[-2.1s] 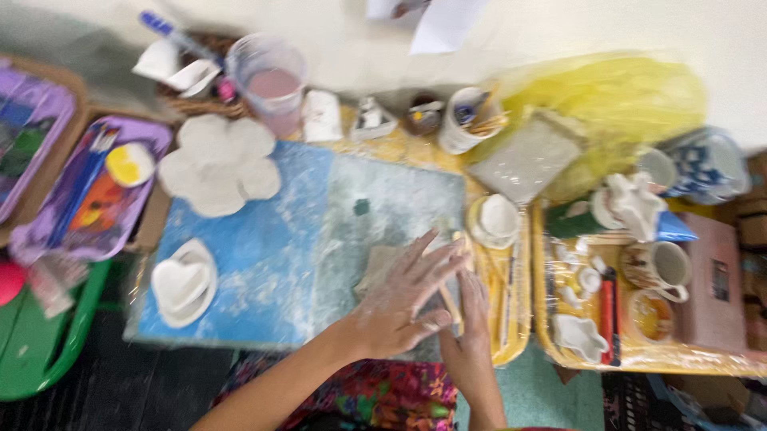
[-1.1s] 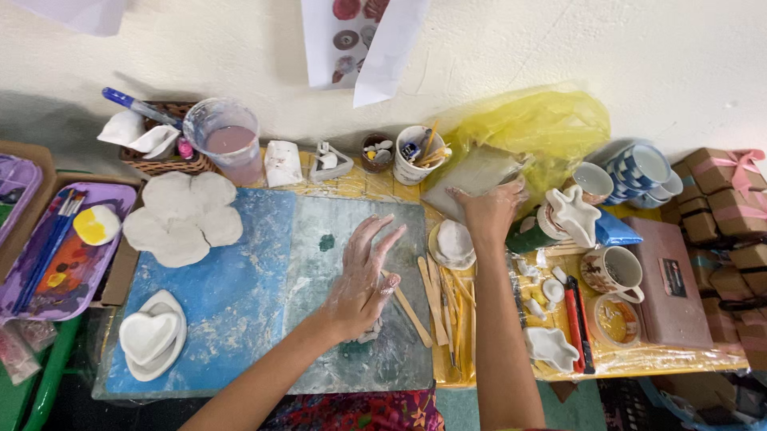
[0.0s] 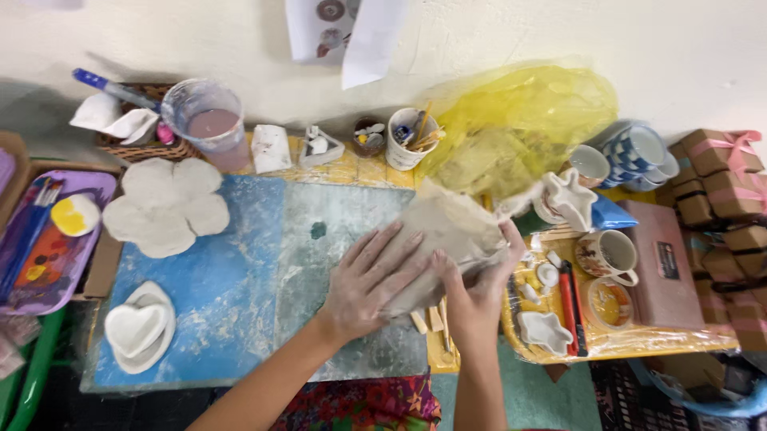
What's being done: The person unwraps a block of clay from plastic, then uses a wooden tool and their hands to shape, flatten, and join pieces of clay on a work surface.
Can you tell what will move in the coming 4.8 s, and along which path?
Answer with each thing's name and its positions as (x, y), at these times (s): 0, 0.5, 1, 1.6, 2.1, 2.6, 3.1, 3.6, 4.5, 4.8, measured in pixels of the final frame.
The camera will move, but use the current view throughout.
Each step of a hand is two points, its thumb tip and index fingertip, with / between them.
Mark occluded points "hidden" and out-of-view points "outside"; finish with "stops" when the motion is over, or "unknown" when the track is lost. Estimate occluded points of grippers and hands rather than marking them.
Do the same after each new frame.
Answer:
plastic-wrapped block of grey clay: (441, 243) (264, 319) (215, 326) (185, 321) (199, 297) (183, 287) (148, 294) (143, 298) (148, 289) (153, 290)
left hand: (418, 306)/(417, 257) (268, 316)/(274, 281) (221, 313)/(219, 296) (184, 318)/(191, 307) (240, 316)/(148, 291) (293, 334)/(293, 317) (262, 340)/(266, 343) (260, 355)/(259, 335) (223, 357)/(227, 362) (189, 359)/(213, 354)
right hand: (443, 255)/(502, 217) (360, 292)/(370, 288) (313, 330)/(318, 323) (306, 322)/(304, 311) (310, 287)/(313, 286) (274, 304)/(276, 301) (253, 327)/(265, 282) (264, 314)/(245, 305) (237, 288)/(246, 298) (269, 295)/(269, 309)

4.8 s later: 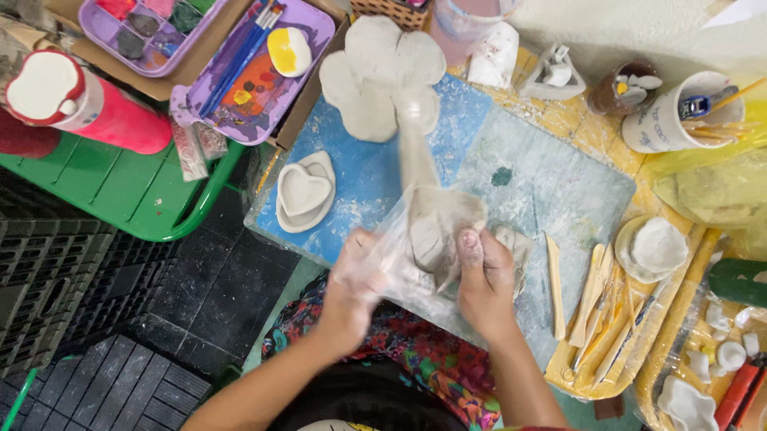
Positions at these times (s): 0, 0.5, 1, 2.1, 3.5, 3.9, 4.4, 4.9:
plastic-wrapped block of grey clay: (428, 210) (448, 259) (421, 247) (430, 245) (424, 244) (428, 245) (433, 251) (424, 243)
left hand: (374, 268)/(387, 269) (429, 323)/(429, 311) (418, 301)/(418, 290) (406, 297)/(414, 302) (420, 303)/(386, 318) (391, 291)/(396, 276) (380, 283)/(386, 292) (406, 327)/(372, 261)
right hand: (460, 237)/(447, 248) (466, 285)/(472, 287) (452, 284)/(479, 297) (449, 291)/(432, 294) (436, 281)/(423, 287) (453, 287)/(437, 271) (467, 292)/(454, 264) (464, 285)/(448, 287)

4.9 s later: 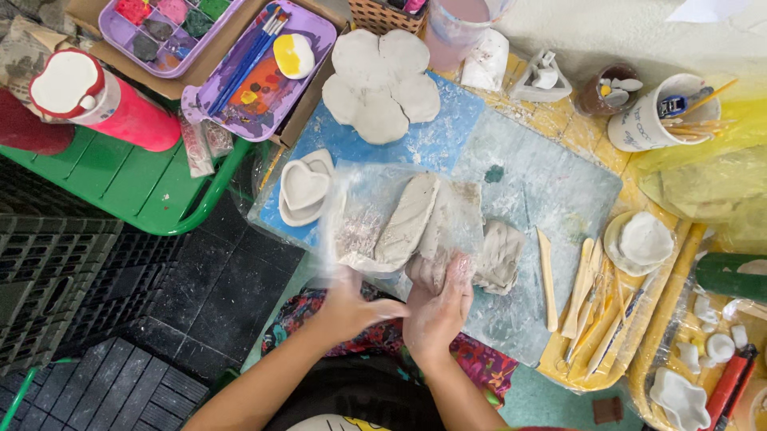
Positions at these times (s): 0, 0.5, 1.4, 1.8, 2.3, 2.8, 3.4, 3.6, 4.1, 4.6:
plastic-wrapped block of grey clay: (419, 225) (406, 227) (407, 284) (410, 261) (438, 248) (420, 242) (417, 246) (413, 241) (413, 243) (416, 253)
wooden clay knife: (549, 280) (549, 280) (549, 280) (549, 280) (562, 284) (460, 291) (457, 301) (455, 299) (451, 288) (449, 297)
left hand: (403, 306)/(370, 243) (383, 238)/(375, 217) (401, 249)/(397, 221) (417, 228)/(405, 198) (447, 284)/(505, 251) (406, 286)/(413, 283) (406, 277)/(408, 283) (409, 276)/(411, 278) (412, 289)/(416, 274) (431, 295)/(422, 276)
right hand: (458, 266)/(443, 268) (445, 272)/(450, 245) (452, 346)/(457, 342) (564, 304)/(584, 300) (571, 314)/(579, 311) (479, 322)/(484, 292) (473, 334)/(470, 297) (473, 334)/(466, 288) (467, 322)/(452, 283) (462, 349)/(455, 299)

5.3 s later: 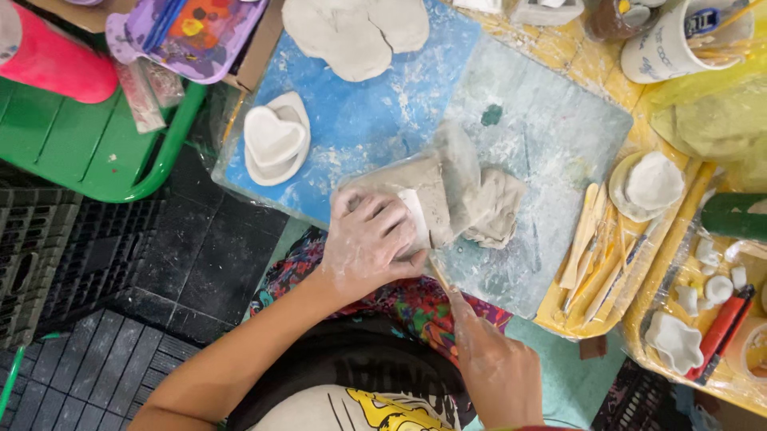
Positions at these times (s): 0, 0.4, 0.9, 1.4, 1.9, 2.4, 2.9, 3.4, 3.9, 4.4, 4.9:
wooden clay knife: (448, 287) (448, 263) (434, 245) (427, 250) (438, 251) (433, 244) (432, 252) (431, 265) (432, 268) (434, 256) (457, 252)
left hand: (418, 252)/(406, 233) (415, 253)/(405, 231) (411, 253)/(404, 227) (416, 253)/(404, 223) (419, 266)/(405, 227) (419, 272)/(408, 226) (416, 268)/(406, 240) (411, 260)/(406, 235) (412, 260)/(407, 236) stops
right hand: (456, 347)/(454, 287) (457, 302)/(461, 273) (442, 289)/(441, 253) (438, 272)/(431, 238) (453, 295)/(442, 295) (469, 260)/(441, 288) (471, 284)/(443, 311) (473, 304)/(439, 322) (482, 313)/(441, 317) (479, 296)/(463, 309) (529, 325)/(478, 332)

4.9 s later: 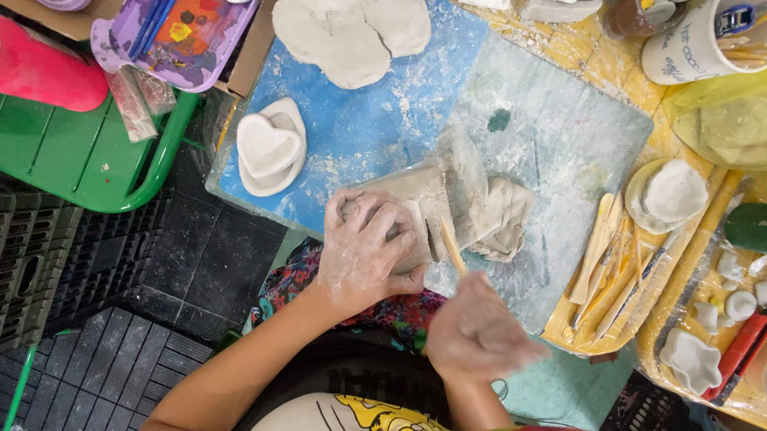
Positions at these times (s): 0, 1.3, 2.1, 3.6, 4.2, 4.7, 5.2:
wooden clay knife: (458, 261) (431, 229) (431, 231) (438, 267) (487, 308) (479, 299) (475, 337)
left hand: (413, 271)/(410, 245) (411, 275)/(407, 235) (409, 271)/(408, 234) (412, 266)/(404, 243) (417, 279)/(407, 208) (471, 336)/(478, 285) (445, 353)/(468, 339)
right hand: (532, 341)/(480, 342) (494, 295)/(448, 295) (479, 288)/(442, 283) (497, 304)/(471, 325) (608, 333)/(559, 368) (581, 291)/(562, 326) (544, 293)/(544, 328)

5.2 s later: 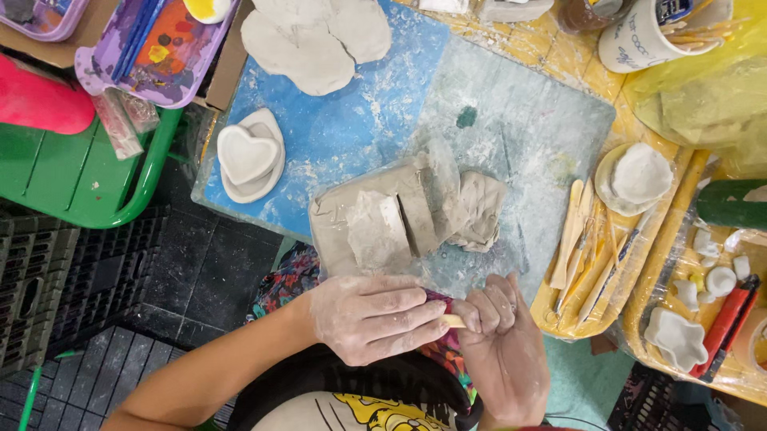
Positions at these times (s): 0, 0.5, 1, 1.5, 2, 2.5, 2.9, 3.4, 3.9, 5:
plastic-wrapped block of grey clay: (376, 220) (376, 220) (376, 220) (382, 217) (380, 223) (383, 223) (379, 225) (376, 220) (376, 220) (365, 199)
wooden clay knife: (451, 321) (448, 325) (509, 314) (480, 316) (475, 315) (477, 316) (473, 315) (483, 302) (504, 281) (448, 224)
left hand: (421, 337)/(439, 320) (405, 345)/(428, 327) (424, 265)/(435, 237) (421, 241)/(440, 186) (405, 255)/(424, 219) (412, 236)/(421, 214) (407, 233)/(417, 208) (413, 222)/(419, 197) (403, 207)/(412, 187) (395, 225)/(405, 182)
right hand: (518, 276)/(518, 308) (522, 279)/(526, 311) (590, 295)/(584, 327) (558, 290)/(554, 318) (553, 288)/(548, 317) (554, 290)/(548, 320) (553, 288)/(545, 319) (579, 305)/(554, 332) (617, 352)/(534, 302) (367, 248)/(401, 235)

